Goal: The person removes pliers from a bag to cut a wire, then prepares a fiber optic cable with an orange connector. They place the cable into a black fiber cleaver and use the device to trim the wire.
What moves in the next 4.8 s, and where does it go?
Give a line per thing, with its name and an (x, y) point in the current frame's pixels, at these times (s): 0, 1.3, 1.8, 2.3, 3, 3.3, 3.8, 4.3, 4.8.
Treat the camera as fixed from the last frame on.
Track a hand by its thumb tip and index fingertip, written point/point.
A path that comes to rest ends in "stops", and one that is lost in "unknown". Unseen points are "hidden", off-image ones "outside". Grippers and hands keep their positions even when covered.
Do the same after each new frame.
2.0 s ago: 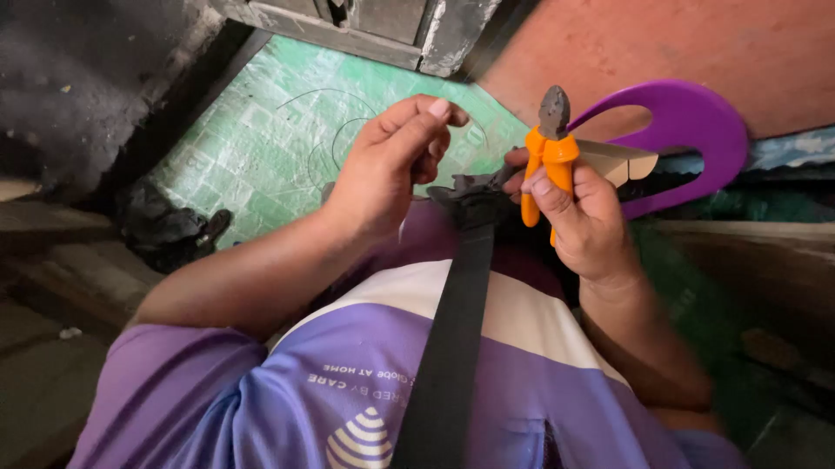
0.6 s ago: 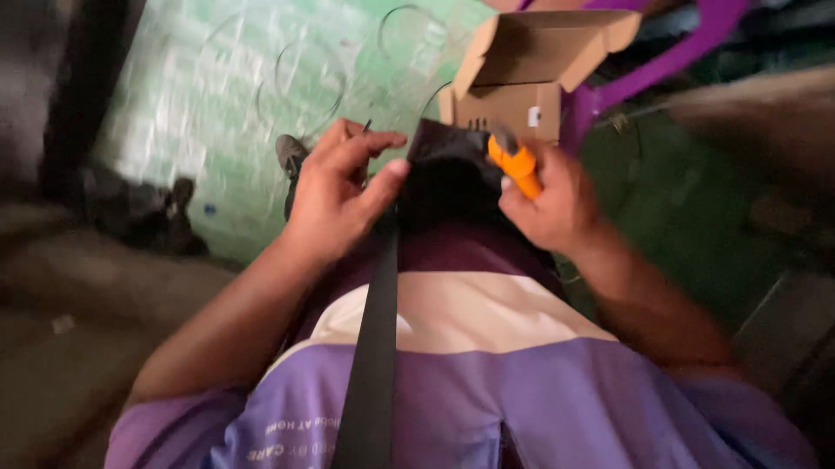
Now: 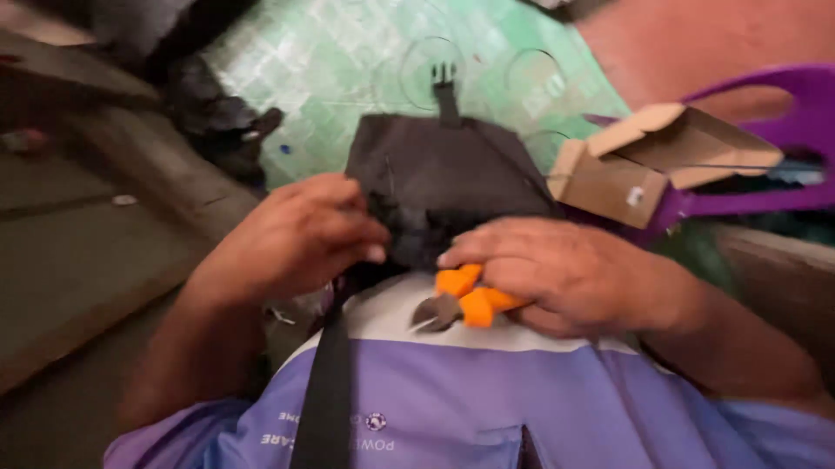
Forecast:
orange-handled cutting pliers: (472, 297) (506, 303) (764, 283) (588, 260) (524, 249) stops
thin black fiber optic cable: (678, 165) (675, 169) (697, 192) (718, 214) (694, 204) (677, 210) (664, 204) (672, 211) (681, 191)
left hand: (377, 262)/(383, 242) (493, 121)/(469, 127) (493, 183)/(493, 139) (481, 163)/(523, 109) (490, 146)/(541, 69) (491, 146)/(536, 60) (493, 153)/(542, 82) (492, 150)/(543, 86) (508, 148)/(535, 99)
right hand: (495, 309)/(474, 287) (531, 285)/(515, 276) (687, 301)/(700, 221) (557, 270)/(570, 215) (511, 176)/(505, 165) (504, 188)/(510, 156) (490, 196)/(497, 170) (493, 177)/(488, 160) (515, 179)/(517, 163)

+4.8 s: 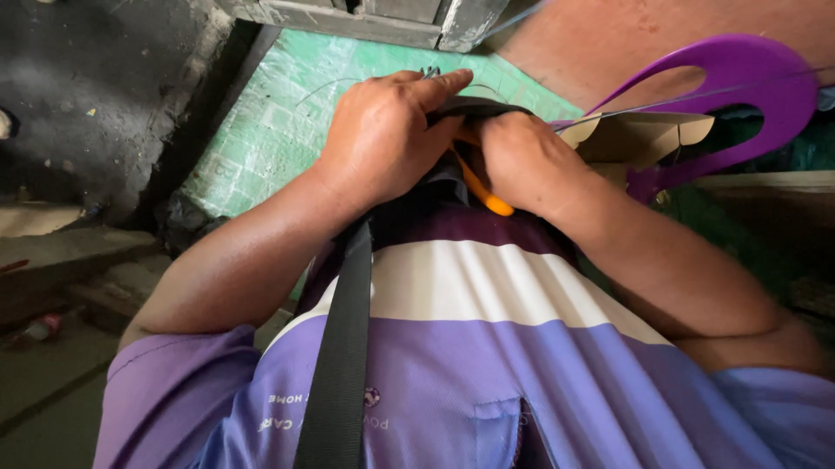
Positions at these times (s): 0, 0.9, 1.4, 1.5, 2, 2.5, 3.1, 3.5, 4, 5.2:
orange plastic fiber stripping guide: hidden hidden hidden hidden (476, 152) (529, 148) (431, 78) (408, 87) (435, 97) (317, 0)
thin black fiber optic cable: (613, 115) (614, 109) (623, 128) (622, 124) (634, 109) (653, 117) (634, 113) (606, 103) (617, 104) (342, 17)
clear packet with green and orange connector: hidden (506, 156) (507, 145) (500, 147) (485, 130) hidden hidden hidden hidden hidden
left hand: (456, 121)/(467, 73) (450, 120)/(456, 70) (452, 128)/(450, 92) (451, 126)/(450, 96) (447, 130)/(444, 99) (439, 124)/(439, 97) (423, 96)/(427, 85) (420, 108)/(419, 89) (416, 108)/(415, 92) (311, 45)/(308, 36)
right hand: (480, 161)/(480, 147) (490, 156)/(476, 134) (483, 153)/(475, 128) (477, 160)/(477, 115) (506, 145)/(495, 145) (570, 141)/(557, 133) (463, 114)/(468, 104) (427, 126)/(431, 76) (469, 106)/(489, 79) outside

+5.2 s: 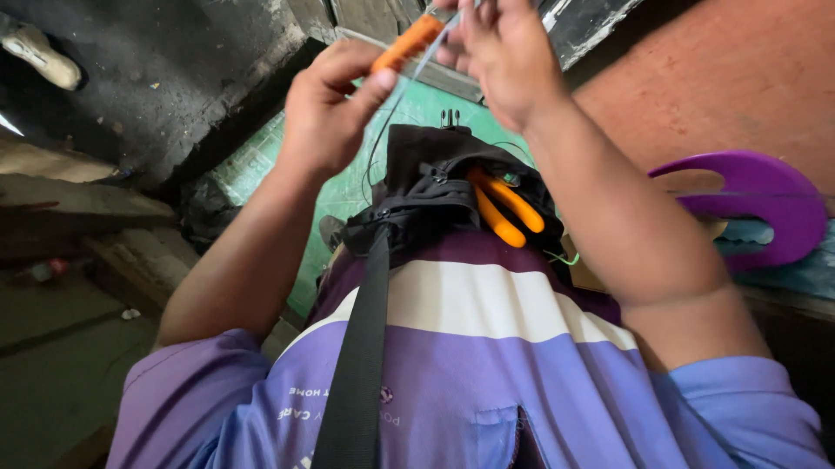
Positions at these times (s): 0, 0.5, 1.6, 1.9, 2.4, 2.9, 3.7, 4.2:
orange plastic fiber stripping guide: (407, 46) (362, 103) (434, 123) (416, 156) (418, 145) (418, 123) (368, 91) (358, 77)
thin black fiber optic cable: (424, 63) (481, 94) (499, 127) (475, 113) (474, 98) (499, 99) (482, 156) (494, 160)
left hand: (393, 80)/(390, 71) (355, 130)/(366, 120) (415, 131)/(431, 132) (412, 169)/(446, 153) (403, 151)/(435, 148) (328, 104)/(401, 113) (367, 115)/(385, 79) (359, 100)/(380, 72)
right hand: (460, 14)/(462, 11) (445, 40)/(448, 28) (454, 113)/(443, 87) (425, 98)/(418, 75) (425, 84)/(422, 68) (455, 85)/(454, 62) (489, 168)/(495, 161) (501, 170)/(506, 160)

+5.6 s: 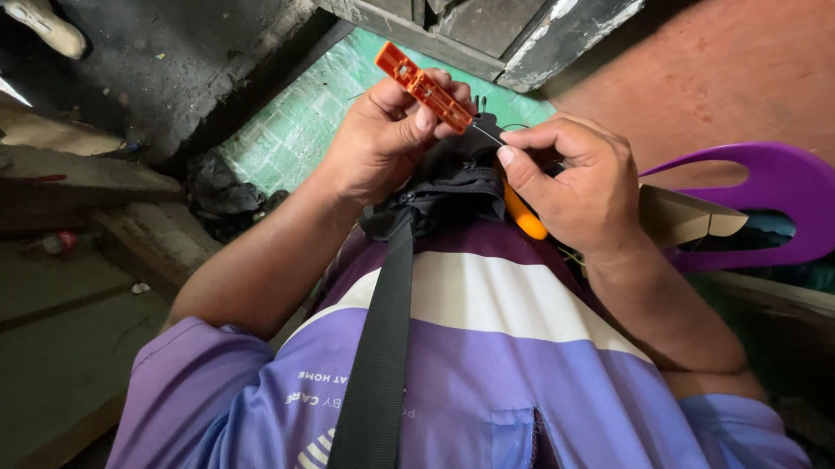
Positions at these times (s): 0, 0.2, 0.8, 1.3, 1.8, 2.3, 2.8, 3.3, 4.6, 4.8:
orange plastic fiber stripping guide: (424, 87) (427, 96) (432, 109) (434, 113) (435, 107) (443, 114) (438, 121) (431, 119) (404, 119) (400, 119)
thin black fiber optic cable: (496, 139) (486, 140) (477, 141) (470, 134) (471, 129) (478, 130) (486, 144) (506, 155) (517, 158) (509, 158)
left hand: (427, 111)/(443, 79) (431, 120)/(446, 87) (437, 129)/(450, 99) (445, 136)/(457, 107) (358, 71)/(451, 108) (449, 126)/(460, 103) (450, 125)/(454, 113) (445, 121)/(448, 110) (460, 145)/(422, 138) (459, 139)/(421, 133)
right hand: (505, 152)/(513, 139) (496, 153)/(501, 141) (488, 153)/(494, 144) (481, 142)/(481, 122) (481, 133)/(485, 131) (475, 138)/(485, 130) (475, 151)/(490, 97) (493, 160)/(501, 115) (511, 168)/(522, 129) (508, 169)/(519, 130)

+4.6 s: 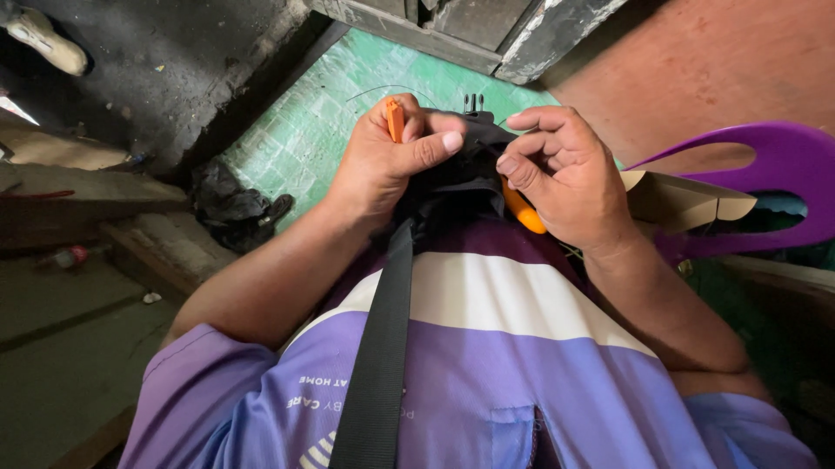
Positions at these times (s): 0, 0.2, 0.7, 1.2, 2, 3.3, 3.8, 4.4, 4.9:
orange plastic fiber stripping guide: (394, 120) (389, 120) (313, 76) (356, 95) (364, 92) (481, 153) (472, 109) (476, 113) (471, 108)
thin black fiber optic cable: (509, 154) (501, 153) (501, 155) (503, 149) (499, 153) (532, 104) (579, 125) (593, 130) (630, 124)
left hand: (451, 143)/(412, 138) (450, 137)/(412, 133) (381, 84)/(338, 94) (413, 118)/(378, 106) (424, 113)/(383, 100) (479, 160)/(495, 147) (477, 138)/(473, 118) (497, 185)/(479, 114) (498, 185)/(470, 119)
right hand: (504, 163)/(514, 124) (501, 164)/(510, 125) (510, 166)/(521, 129) (515, 162)/(529, 124) (507, 164)/(520, 127) (494, 166)/(502, 131) (527, 138)/(535, 104) (540, 198)/(551, 165) (575, 175)/(587, 164)

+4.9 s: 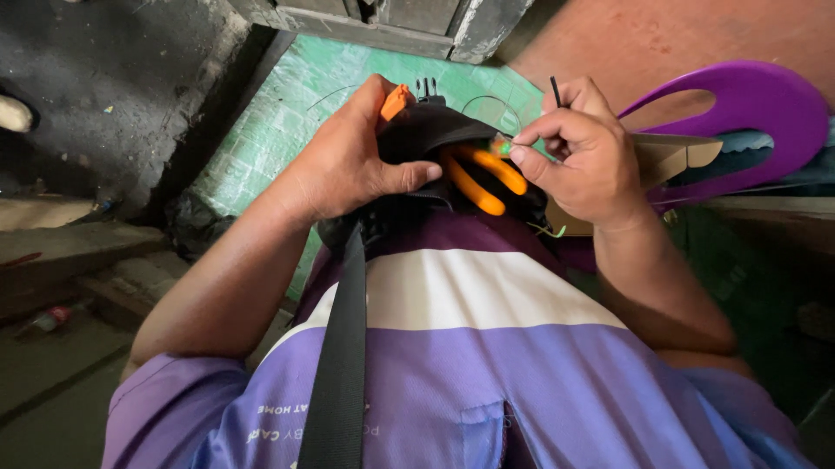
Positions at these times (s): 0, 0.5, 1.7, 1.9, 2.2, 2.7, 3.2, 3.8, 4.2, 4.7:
orange plastic fiber stripping guide: (394, 103) (486, 105) (431, 91) (426, 80) (412, 88) (380, 62) (353, 59) (416, 86) (421, 96) (420, 97)
thin black fiber optic cable: (556, 94) (552, 71) (613, 46) (533, 62) (503, 61) (442, 115) (559, 81) (539, 106) (504, 108) (508, 105)
clear packet with green and orange connector: (502, 147) (509, 128) (525, 111) (487, 118) (453, 125) (432, 135) (465, 122) (479, 136) (474, 152) (473, 162)
left hand: (435, 177)/(398, 113) (489, 168)/(491, 117) (475, 158)/(466, 93) (487, 134)/(461, 80) (458, 107)/(429, 88) (432, 92)/(399, 79) (387, 74)/(364, 68) (456, 129)/(433, 105) (459, 134)/(440, 115) (458, 139)/(425, 120)
right hand: (512, 154)/(522, 141) (543, 111)/(551, 106) (597, 85)/(600, 89) (521, 105)/(520, 108) (471, 105)/(477, 85) (447, 122)/(453, 118) (510, 119)/(528, 114) (522, 149)/(526, 141) (486, 147)/(484, 139) (477, 151)/(483, 133)

